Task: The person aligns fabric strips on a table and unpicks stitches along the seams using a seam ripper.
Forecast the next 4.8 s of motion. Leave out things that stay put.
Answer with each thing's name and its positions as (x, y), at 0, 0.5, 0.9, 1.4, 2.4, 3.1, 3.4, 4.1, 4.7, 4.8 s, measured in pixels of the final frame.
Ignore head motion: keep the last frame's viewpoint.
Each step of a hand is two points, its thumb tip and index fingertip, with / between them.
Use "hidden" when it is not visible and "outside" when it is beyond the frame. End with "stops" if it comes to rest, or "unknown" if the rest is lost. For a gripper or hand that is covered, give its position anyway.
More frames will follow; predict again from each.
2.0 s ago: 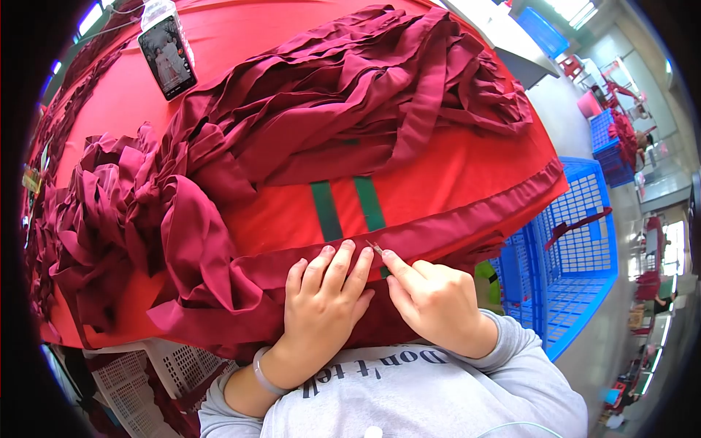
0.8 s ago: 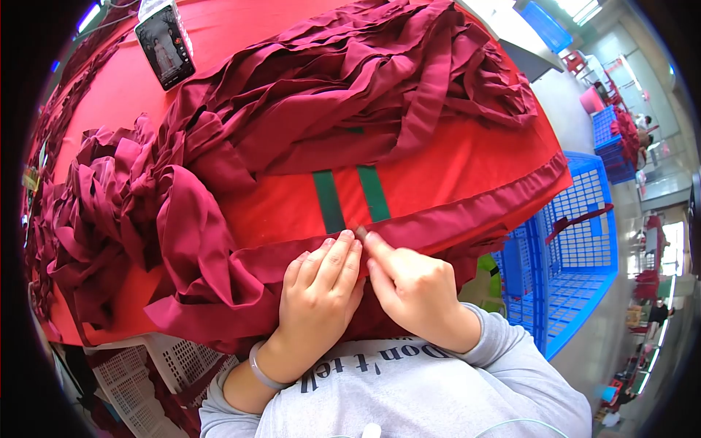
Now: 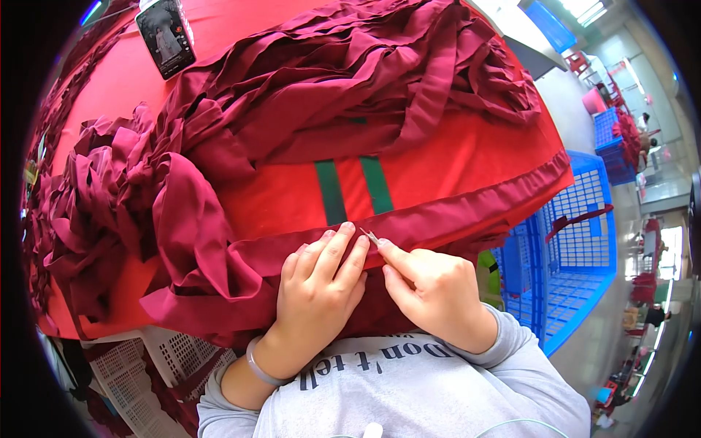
seam ripper with wooden handle: (378, 242) (377, 238) (390, 228) (382, 240) (383, 238) (381, 221) (387, 240) (378, 228) (361, 217) (379, 184)
maroon fabric strip: (402, 227) (403, 224) (406, 222) (403, 225) (404, 223) (406, 220) (402, 223) (401, 223) (360, 235) (373, 232)
right hand: (390, 268)/(384, 240) (389, 265)/(383, 237) (399, 257)/(394, 225) (395, 268)/(389, 240) (393, 264)/(385, 235) (394, 249)/(387, 222) (400, 266)/(392, 237) (387, 254)/(384, 226) (375, 219)/(370, 207) (386, 191)/(385, 183)

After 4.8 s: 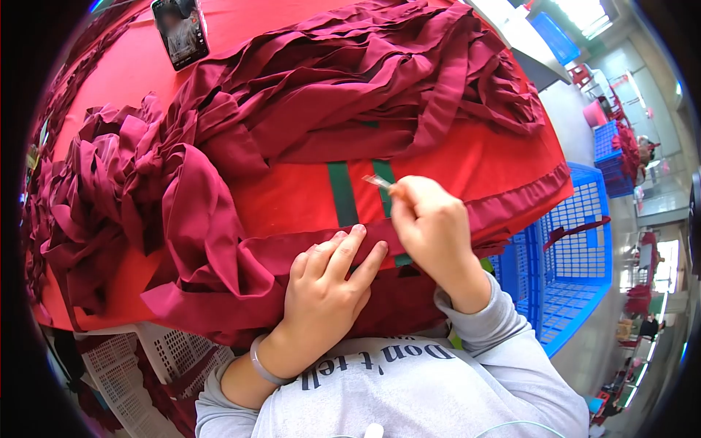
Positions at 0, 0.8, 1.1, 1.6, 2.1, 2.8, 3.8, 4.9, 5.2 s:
seam ripper with wooden handle: (392, 188) (397, 211) (422, 158) (438, 197) (429, 218) (460, 227) (524, 162) (589, 201) (599, 208)
maroon fabric strip: (383, 234) (383, 236) (388, 304) (284, 378) (284, 378) hidden hidden hidden hidden
maroon fabric strip: hidden hidden (360, 144) (358, 151) (358, 156) (418, 227) (325, 176) (403, 235) (397, 245)
left hand: (362, 277)/(379, 246) (362, 275)/(378, 249) (304, 342)/(288, 343) unknown
right hand: (399, 195)/(398, 188) (396, 214)/(396, 206) (420, 155)/(418, 145) (424, 193)/(425, 179) (413, 207)/(416, 196) (500, 212)/(499, 173) (521, 137)/(519, 115) (629, 227)/(626, 213) (606, 195)/(603, 185)

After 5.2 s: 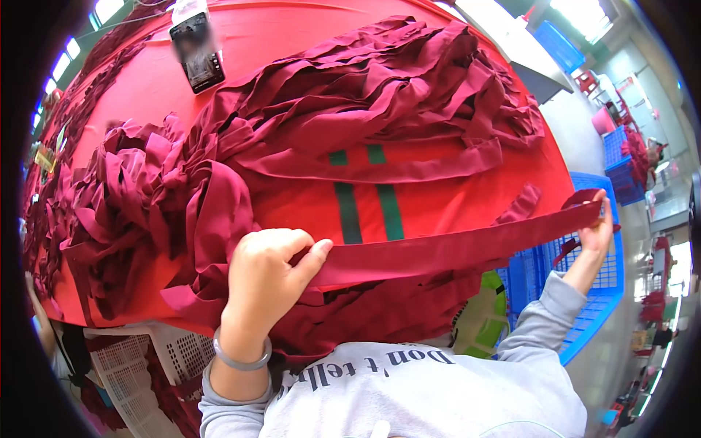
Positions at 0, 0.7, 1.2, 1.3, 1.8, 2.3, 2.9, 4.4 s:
seam ripper with wooden handle: (600, 215) (579, 199) (555, 182) (548, 179) (406, 258) (396, 250) (396, 242) (390, 252)
maroon fabric strip: (400, 257) (405, 242) (423, 242) (422, 243) (421, 241) (416, 240) (415, 242) (410, 241)
left hand: (323, 251)/(305, 255) (316, 250)/(292, 247) (315, 251)/(302, 234) (349, 266)/(343, 242) (381, 286)/(384, 248) (378, 287)/(375, 249) (371, 286)/(374, 252) (367, 286)/(381, 254)
right hand: (606, 201)/(603, 191) (568, 181)/(575, 186) (556, 172)/(557, 165) (535, 181)/(534, 163) (412, 282)/(407, 259) (403, 279)/(399, 255) (406, 267)/(400, 245) (396, 270)/(391, 248)

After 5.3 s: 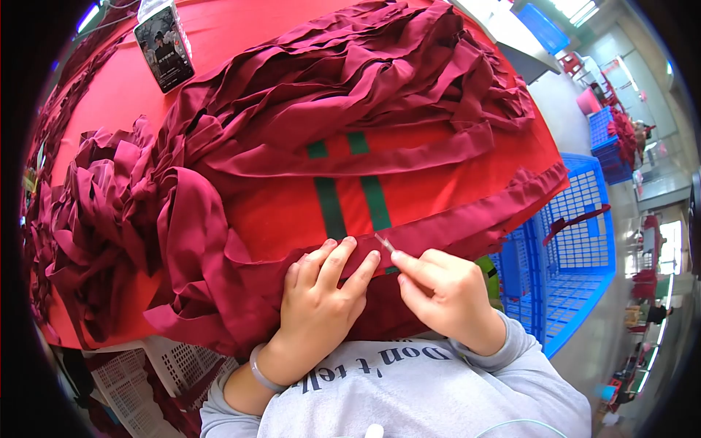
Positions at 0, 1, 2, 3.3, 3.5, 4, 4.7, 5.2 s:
seam ripper with wooden handle: (393, 252) (367, 247) (438, 280) hidden hidden hidden hidden hidden
maroon fabric strip: (403, 238) (361, 268) (391, 304) (390, 339) (390, 339) (390, 339) (390, 339) hidden
maroon fabric strip: (367, 164) (367, 164) (367, 164) (361, 164) (412, 196) (385, 225) (386, 235) (379, 231)
left hand: (355, 287)/(374, 255) (361, 288)/(350, 253) (374, 315)/(367, 309) (362, 318)/(362, 297) (319, 245)/(317, 184) (281, 266)/(305, 223) (272, 271)/(283, 254) (304, 313)/(307, 264)
right hand: (404, 279)/(396, 257) (378, 251)/(374, 245) (408, 277)/(412, 268) (484, 151)/(486, 137) (553, 227)/(562, 217) (618, 183)/(616, 162) (555, 163)/(556, 152) (557, 159)/(556, 149)

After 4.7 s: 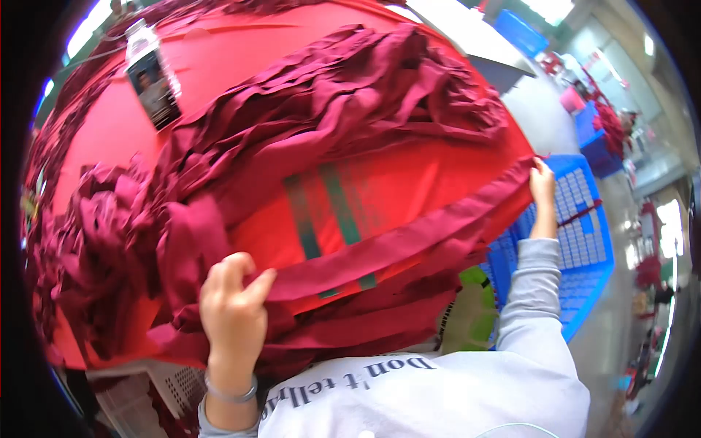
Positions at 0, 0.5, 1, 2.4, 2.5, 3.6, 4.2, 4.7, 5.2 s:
seam ripper with wooden handle: hidden hidden hidden (377, 235) (356, 267) (354, 270) (352, 271) (357, 256) (352, 258)
left hand: (258, 291)/(266, 276) (285, 325)/(284, 281) (325, 324)/(319, 278) (349, 310)/(343, 270) (345, 310)/(335, 269) (340, 307)/(340, 272) stops
right hand: (533, 166)/(533, 155) (534, 162)/(533, 152) (549, 166)/(554, 163) (382, 261)/(379, 237) (374, 291)/(361, 268) (370, 293)/(360, 271) (369, 294)/(359, 270) (370, 282)/(364, 259) (364, 281)/(358, 256)

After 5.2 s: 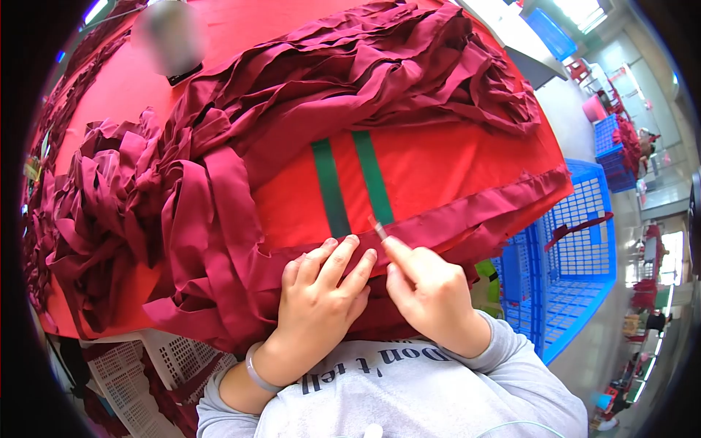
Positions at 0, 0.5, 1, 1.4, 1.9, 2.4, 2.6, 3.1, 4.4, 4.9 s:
seam ripper with wooden handle: (384, 238) (390, 230) (375, 233) (402, 210) (398, 118) (410, 151) (430, 293) (455, 192) hidden hidden
maroon fabric strip: (409, 232) (410, 230) (372, 250) (387, 248) (336, 318) (358, 340) hidden hidden hidden hidden
maroon fabric strip: hidden hidden hidden hidden (323, 120) (336, 150) (380, 244) (387, 334) (314, 284) (322, 290)
right hand: (395, 265)/(392, 237) (401, 261)/(396, 235) (390, 243)/(388, 231) (399, 216)/(403, 213) (403, 123)/(397, 103) (403, 161)/(397, 147) (398, 267)/(393, 250) (460, 165)/(448, 125) (446, 270)/(441, 261) (437, 280)/(436, 274)

